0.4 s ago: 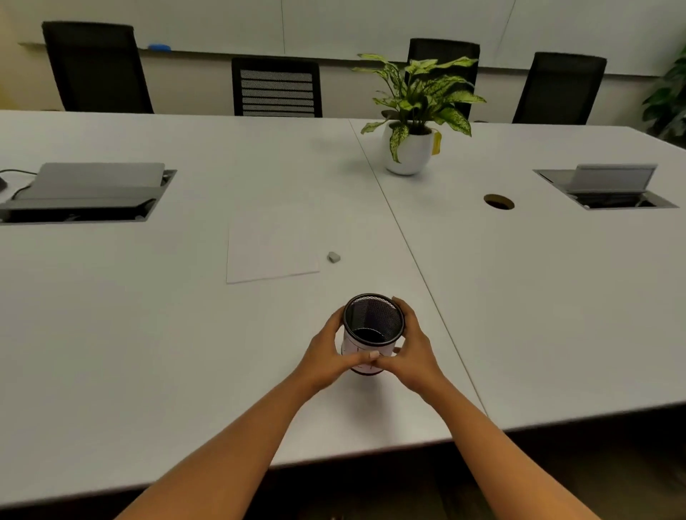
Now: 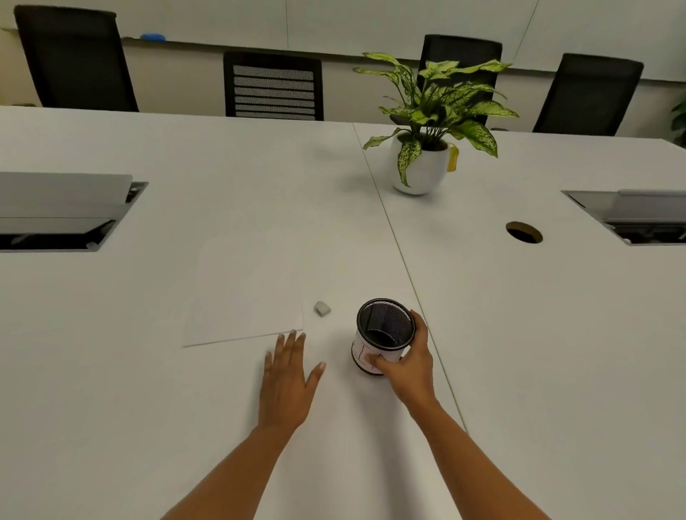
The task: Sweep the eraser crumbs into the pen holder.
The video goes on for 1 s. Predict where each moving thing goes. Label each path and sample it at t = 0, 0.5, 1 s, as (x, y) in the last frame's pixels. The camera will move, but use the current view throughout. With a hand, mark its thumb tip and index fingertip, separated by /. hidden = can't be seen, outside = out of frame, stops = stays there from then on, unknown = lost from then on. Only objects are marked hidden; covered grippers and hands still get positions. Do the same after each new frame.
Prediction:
black mesh pen holder with pink wrap: (383, 337) (388, 302) (390, 304)
left hand: (326, 356)/(303, 333) (310, 325)/(287, 327) (309, 326)/(286, 325)
right hand: (366, 358)/(407, 312) (371, 323)/(407, 285) (370, 327)/(403, 306)

